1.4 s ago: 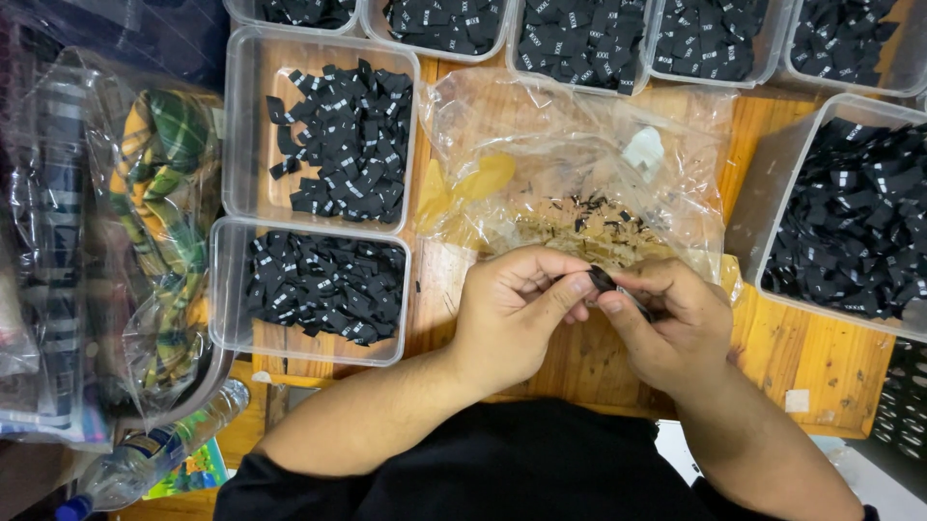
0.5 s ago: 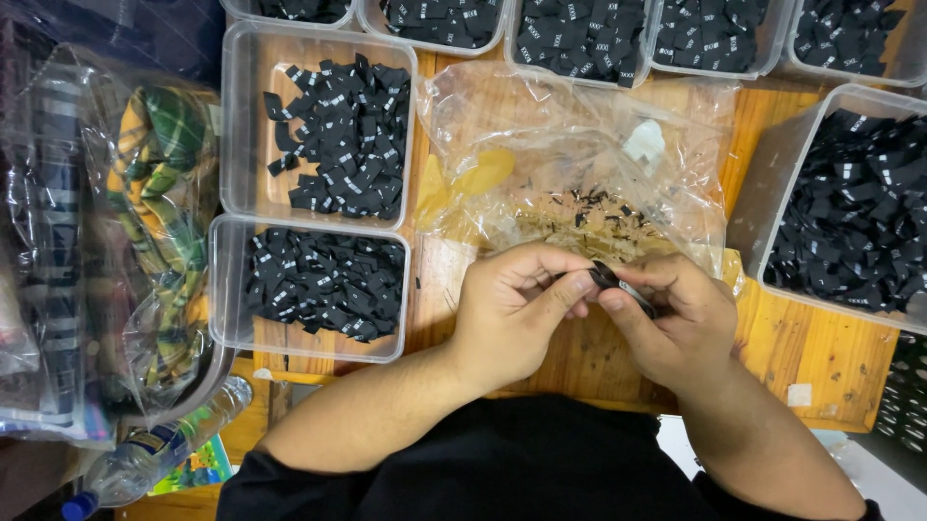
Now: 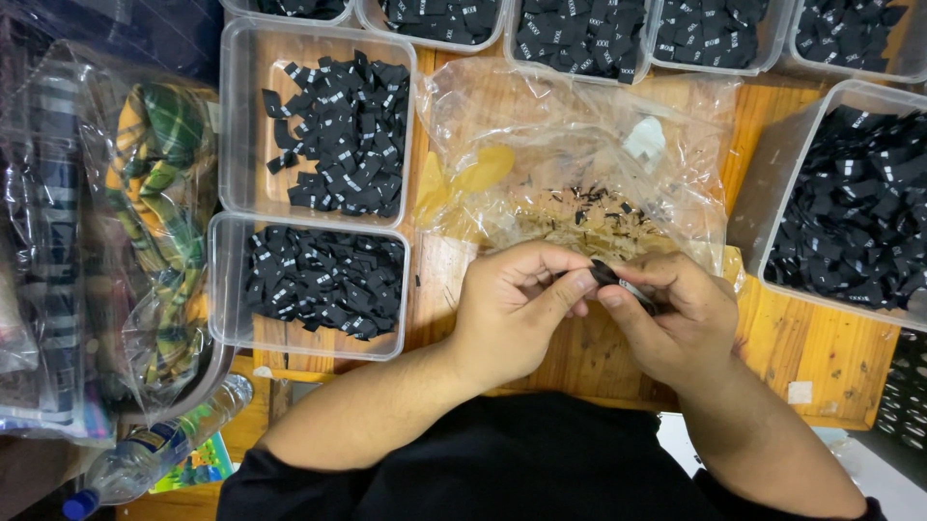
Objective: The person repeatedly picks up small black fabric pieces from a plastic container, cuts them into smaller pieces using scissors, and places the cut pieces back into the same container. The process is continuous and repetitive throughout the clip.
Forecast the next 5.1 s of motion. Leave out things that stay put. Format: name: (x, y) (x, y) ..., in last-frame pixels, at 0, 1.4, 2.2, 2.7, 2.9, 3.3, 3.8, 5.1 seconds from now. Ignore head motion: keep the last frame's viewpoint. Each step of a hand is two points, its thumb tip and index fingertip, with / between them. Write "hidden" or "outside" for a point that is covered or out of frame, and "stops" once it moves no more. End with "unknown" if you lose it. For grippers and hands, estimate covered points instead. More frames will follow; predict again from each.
small black thread snips: (632, 291) (633, 288) (638, 285) (640, 272) (631, 274) (643, 275) (650, 276) (653, 293)
small black fabric label: (598, 269) (597, 270) (601, 267) (582, 245) (579, 241) hidden hidden (589, 275)
left hand: (587, 269)/(596, 267) (586, 269)/(594, 268) (590, 270)/(597, 267) (565, 256)/(592, 233) (565, 254)/(587, 226) (583, 265)/(587, 247) (587, 277)/(593, 254) (592, 291)/(597, 251)
right hand: (601, 284)/(614, 268) (601, 281)/(613, 271) (607, 280)/(619, 268) (619, 275)/(642, 236) (600, 278)/(632, 243) (611, 270)/(639, 242) (606, 272)/(616, 253) (613, 282)/(620, 281)

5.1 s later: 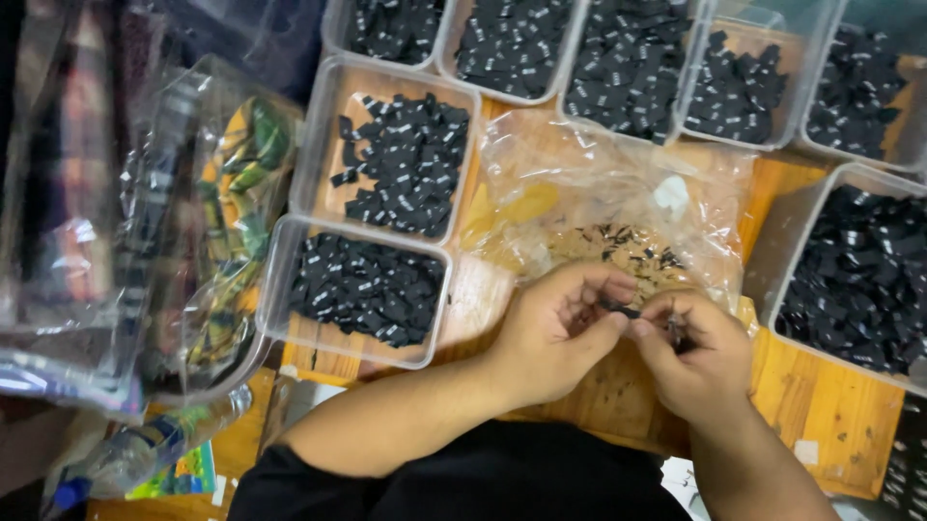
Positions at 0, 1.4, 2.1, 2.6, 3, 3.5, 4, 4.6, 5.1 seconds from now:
small black thread snips: (676, 333) (687, 307) (636, 301) (634, 305) (632, 307) (632, 309) (631, 307) (635, 299) (642, 297)
small black fabric label: (620, 308) (624, 299) (611, 283) (615, 296) (614, 296) (613, 298) (615, 297) (621, 294) (619, 286)
left hand: (625, 320)/(633, 284) (629, 304)/(639, 280) (613, 286)/(617, 279) (625, 296)/(628, 286) (626, 295)/(630, 285) (625, 297)/(629, 290) (624, 297)/(630, 293) (624, 297)/(630, 293) (618, 290)/(622, 276)
right hand: (639, 319)/(646, 319) (644, 299)/(645, 295) (645, 313)/(619, 308) (640, 316)/(616, 320) (641, 317)/(617, 322) (640, 315)/(618, 327) (638, 314)/(615, 325) (643, 303)/(626, 328) (651, 305)/(615, 319)

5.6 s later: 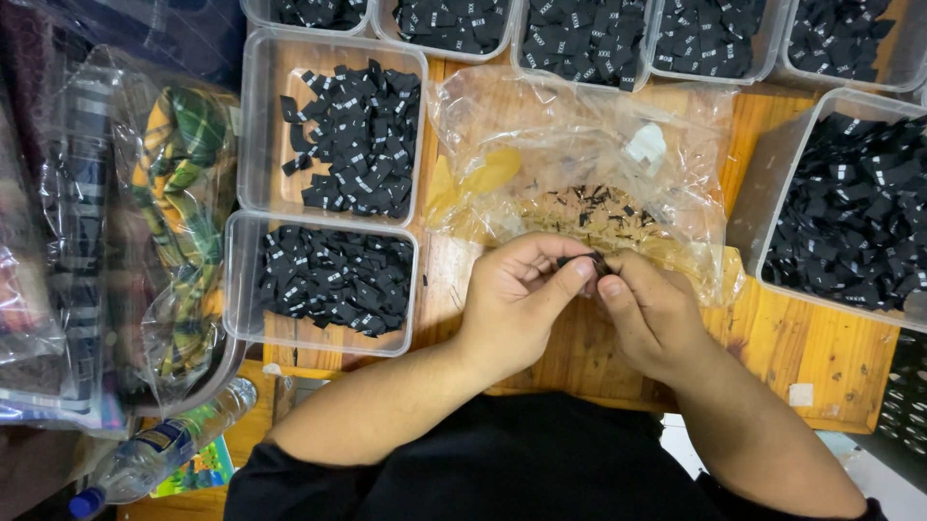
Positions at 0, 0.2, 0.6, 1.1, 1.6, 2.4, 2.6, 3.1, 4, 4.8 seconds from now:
small black thread snips: (605, 269) (605, 270) (602, 269) (603, 270) (613, 263) (607, 288) (607, 289) (607, 289) (660, 286) (656, 280)
small black fabric label: (591, 259) (590, 260) (588, 260) (589, 261) (588, 259) (594, 282) (594, 283) (596, 284) (606, 265) (601, 265)
left hand: (587, 260)/(590, 249) (585, 260)/(591, 251) (583, 260)/(590, 254) (585, 261)/(590, 255) (588, 261)/(590, 257) (593, 280)/(591, 284) (591, 281)/(590, 285) (590, 282)/(588, 286) (597, 267)/(608, 251) (597, 268)/(605, 242)
right hand: (608, 272)/(590, 290) (609, 273)/(590, 290) (611, 271)/(594, 291) (609, 277)/(595, 291) (621, 269)/(593, 289) (607, 292)/(600, 309) (607, 293)/(599, 311) (609, 293)/(601, 313) (610, 269)/(617, 263) (614, 263)/(611, 261)

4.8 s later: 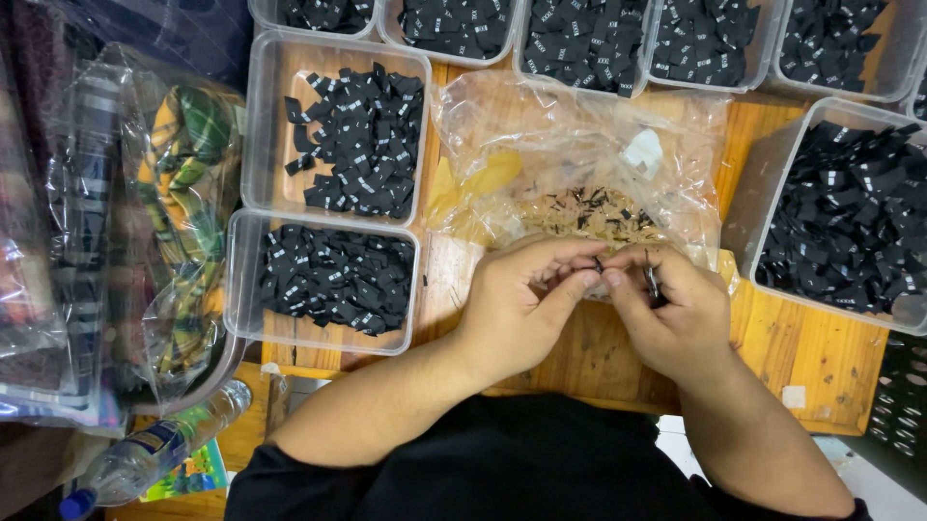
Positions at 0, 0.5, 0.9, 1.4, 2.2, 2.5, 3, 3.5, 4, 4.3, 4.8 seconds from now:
small black thread snips: (652, 281) (653, 278) (669, 270) (661, 274) (660, 269) (658, 268) (661, 268) (659, 274) (664, 273) (659, 273) (654, 273)
left hand: (595, 267)/(603, 241) (593, 267)/(605, 241) (594, 274)/(599, 238) (592, 268)/(596, 258) (590, 272)/(594, 265) (593, 271)/(596, 264) (586, 268)/(591, 263) (589, 277)/(592, 272) (584, 270)/(593, 255) (584, 277)/(594, 265) (595, 283)/(592, 262)

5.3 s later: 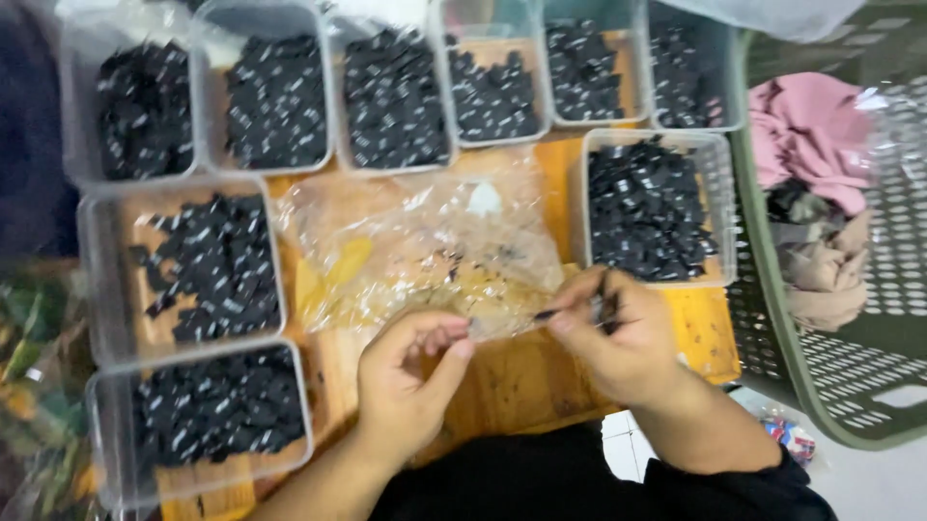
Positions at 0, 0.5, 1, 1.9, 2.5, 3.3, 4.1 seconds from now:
small black thread snips: (603, 301) (736, 85) (727, 92) (671, 194) (681, 217) (522, 296) (525, 294)
left hand: (466, 342)/(465, 326) (465, 339)/(469, 326) (469, 340)/(472, 330) (478, 348)/(481, 338) (472, 340)/(477, 329) (463, 310)/(463, 298) (459, 307)/(455, 294)
right hand: (556, 315)/(559, 308) (706, 92)/(705, 98) (699, 99)/(694, 100) (660, 200)/(672, 208) (632, 210)/(639, 219) (482, 309)/(481, 302) (486, 305)/(487, 293)

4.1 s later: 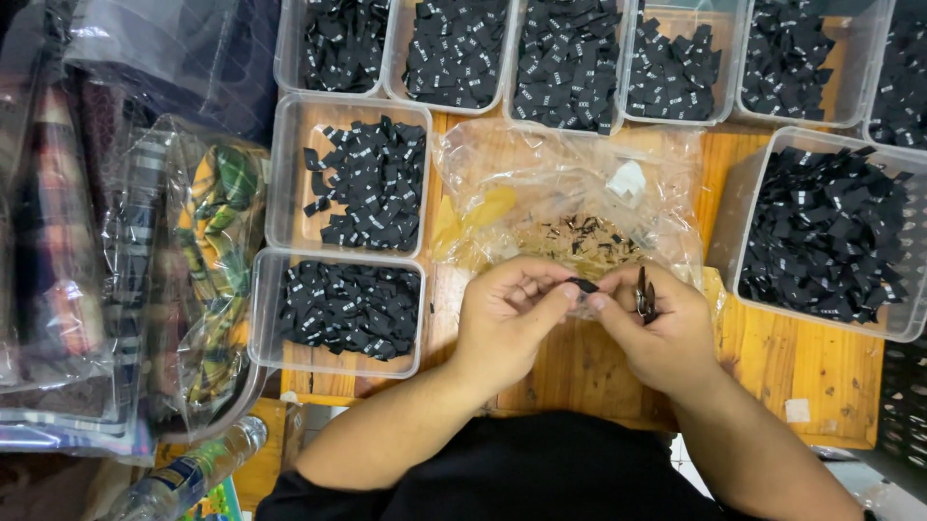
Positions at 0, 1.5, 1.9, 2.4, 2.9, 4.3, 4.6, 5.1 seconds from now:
small black thread snips: (643, 297) (593, 287) (585, 287) (586, 288) (586, 293) hidden (644, 281) (627, 290)
small black fabric label: (582, 285) (565, 271) (570, 277) (576, 280) (574, 285) (566, 278) (579, 298) (583, 286)
left hand: (574, 289)/(574, 275) (560, 273)/(565, 268) (565, 277)/(573, 275) (565, 281)/(572, 276) (565, 281)/(572, 276) (570, 284)/(575, 268) (582, 302)/(580, 253) (568, 294)/(567, 255)
right hand: (596, 295)/(602, 283) (598, 295)/(572, 304) (585, 304)/(567, 310) (590, 302)/(578, 317) (591, 307)/(579, 321) (629, 290)/(596, 292) (602, 283)/(601, 272) (589, 298)/(590, 291)

